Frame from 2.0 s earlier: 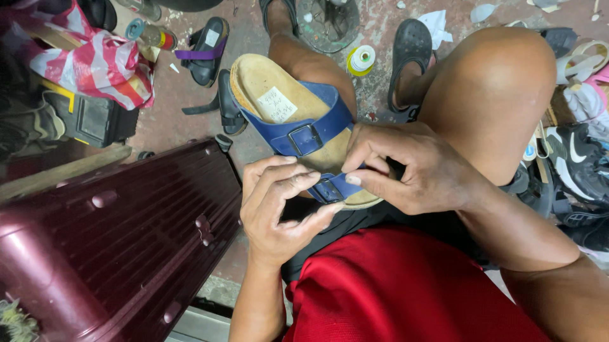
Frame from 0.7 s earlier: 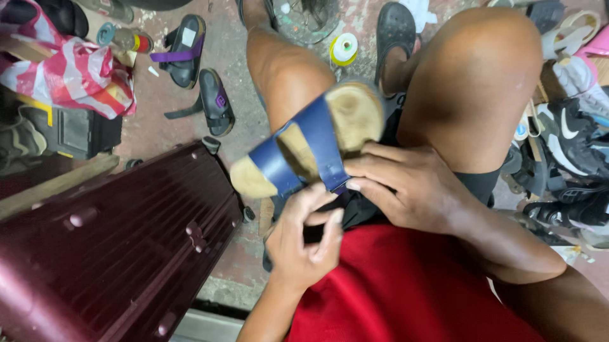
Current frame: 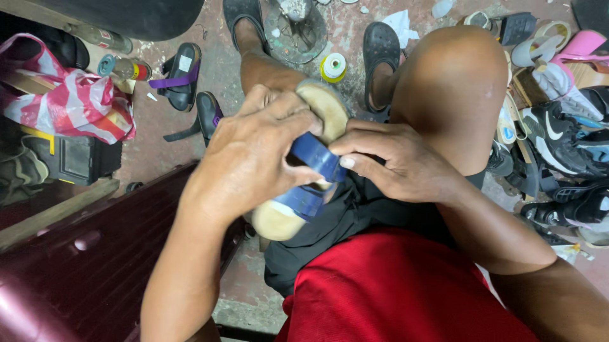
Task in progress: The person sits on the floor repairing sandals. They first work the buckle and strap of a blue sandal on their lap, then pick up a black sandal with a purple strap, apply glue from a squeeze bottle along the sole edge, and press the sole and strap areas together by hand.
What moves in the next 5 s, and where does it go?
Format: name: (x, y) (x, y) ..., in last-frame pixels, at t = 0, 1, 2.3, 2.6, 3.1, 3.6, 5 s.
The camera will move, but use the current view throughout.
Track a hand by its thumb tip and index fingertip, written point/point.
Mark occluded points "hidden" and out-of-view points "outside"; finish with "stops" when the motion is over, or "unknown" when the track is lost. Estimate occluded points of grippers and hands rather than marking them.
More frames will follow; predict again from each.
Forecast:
blue two-strap buckle sandal: (303, 161) (273, 176) (280, 171) (283, 171) (280, 172) (281, 175) (264, 178)
left hand: (320, 181)/(321, 131) (297, 189)/(292, 154) (310, 181)/(301, 149) (306, 185)/(299, 153) (307, 182)/(306, 153) (297, 179)/(294, 152) (234, 169)/(242, 163)
right hand: (343, 161)/(331, 151) (318, 172)/(320, 154) (328, 164)/(328, 157) (331, 173)/(327, 163) (324, 173)/(323, 162) (332, 170)/(329, 161) (274, 183)/(272, 156)

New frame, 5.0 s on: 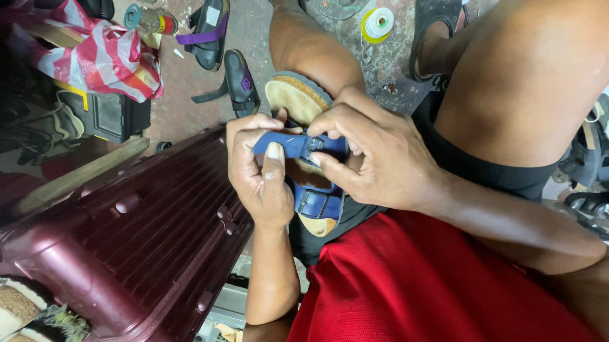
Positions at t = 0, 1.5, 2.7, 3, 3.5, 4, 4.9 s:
blue two-strap buckle sandal: (306, 155) (310, 151) (315, 146) (315, 148) (311, 151) (311, 150) (317, 147)
left hand: (275, 143)/(282, 136) (319, 167)/(324, 153) (334, 162)/(299, 144) (317, 162)/(291, 139) (296, 168)/(269, 140) (321, 170)/(284, 139) (330, 172)/(293, 142)
right hand: (316, 160)/(317, 132) (331, 145)/(334, 128) (346, 146)/(355, 149) (353, 150)/(359, 155) (338, 164)/(335, 124) (362, 145)/(359, 139) (369, 147)/(368, 139)

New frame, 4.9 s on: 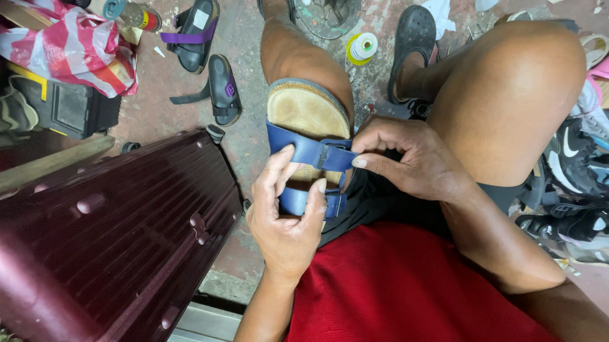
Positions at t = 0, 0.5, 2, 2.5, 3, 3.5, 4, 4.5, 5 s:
blue two-strap buckle sandal: (307, 157) (311, 151) (309, 162) (306, 162) (307, 163) (293, 153) (328, 114) (267, 133) (240, 192)
left hand: (319, 183)/(285, 150) (326, 182)/(317, 157) (319, 181)/(301, 145) (317, 176)/(295, 158) (310, 173)/(285, 162) (224, 168)/(232, 123) (245, 147)/(282, 111) (194, 124)/(233, 82) (196, 185)/(242, 149)
right hand: (358, 160)/(357, 152) (344, 168)/(347, 151) (331, 175)/(338, 154) (324, 187)/(334, 163) (341, 173)/(353, 136) (341, 203)/(314, 144) (400, 121)/(333, 143) (357, 145)/(316, 166) (298, 240)/(289, 231)

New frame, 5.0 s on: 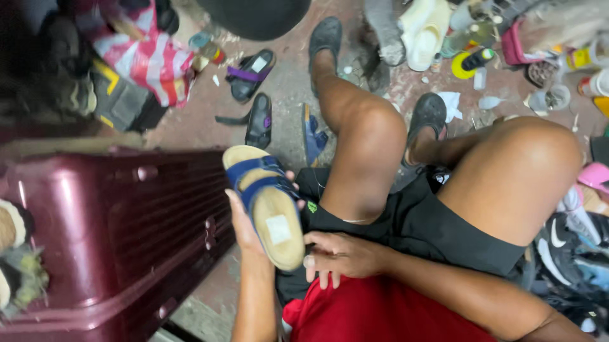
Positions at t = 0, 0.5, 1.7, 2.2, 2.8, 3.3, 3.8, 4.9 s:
blue two-strap buckle sandal: (264, 202) (265, 189) (251, 197) stops
black sandal with purple strap: (259, 122) (259, 122) (260, 117) (249, 122) (326, 180) (406, 136) (425, 136) (431, 106)
left hand: (224, 188)/(273, 167) (241, 169)/(265, 168) (257, 122)/(263, 123) (252, 139)/(251, 135) (261, 242)/(278, 238) (337, 200)/(323, 137) (412, 163)/(378, 111) (399, 125)/(377, 74)
right hand: (307, 259)/(296, 252) (313, 268)/(296, 259) (314, 279)/(291, 274) (321, 269)/(298, 260) (368, 204)/(334, 152) (421, 170)/(397, 130) (431, 174)/(416, 131) (483, 170)/(484, 123)

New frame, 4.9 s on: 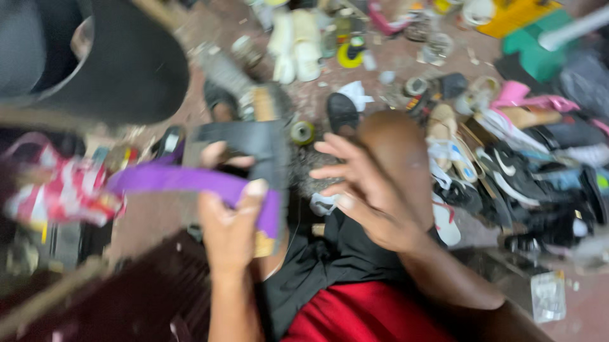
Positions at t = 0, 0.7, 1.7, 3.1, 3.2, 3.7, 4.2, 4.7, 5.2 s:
black sandal with purple strap: (257, 171) (236, 137) (282, 122) (296, 185) stops
translucent glue squeeze bottle: (387, 77) (387, 77) (398, 73) (421, 164) (419, 168) (434, 173) (423, 172) (425, 168) (427, 164)
left hand: (259, 185)/(223, 146) (239, 149)/(203, 121) (281, 144)/(247, 102) (297, 198)/(285, 144) (298, 199)/(285, 148) (297, 193)/(285, 141) (295, 194)/(285, 140) stops
right hand: (345, 192)/(336, 142) (388, 116)/(392, 105) (390, 68)/(394, 66) (422, 173)/(432, 146) (418, 177)/(430, 149) (431, 178)/(441, 153) (423, 179)/(434, 155) (423, 174)/(433, 154) (426, 170)/(436, 151)

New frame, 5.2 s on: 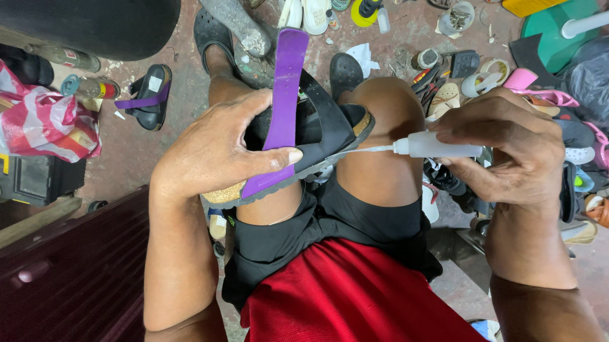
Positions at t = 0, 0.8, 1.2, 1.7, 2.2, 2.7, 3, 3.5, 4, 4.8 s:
black sandal with purple strap: (295, 150) (294, 138) (294, 143) (294, 139) (293, 143) (288, 134) (266, 80) (272, 66) (274, 56) (333, 29)
translucent glue squeeze bottle: (438, 145) (447, 125) (456, 125) (454, 131) (464, 125) (497, 83) (463, 49) (398, 51) (395, 53) hidden
left hand: (292, 162)/(289, 101) (293, 149)/(287, 87) (292, 153)/(286, 88) (292, 150)/(289, 84) (291, 155)/(286, 89) (279, 148)/(272, 87) (256, 91)/(245, 34) (267, 79)/(257, 54) (272, 77)/(261, 56) (310, 40)/(303, 2)
right hand: (434, 152)/(449, 133) (442, 132)/(457, 116) (457, 125)/(470, 113) (456, 137)/(473, 120) (466, 129)/(478, 114) (495, 90)/(517, 66) (468, 59)/(468, 34) (388, 42)/(404, 40) (389, 47)/(406, 37) outside

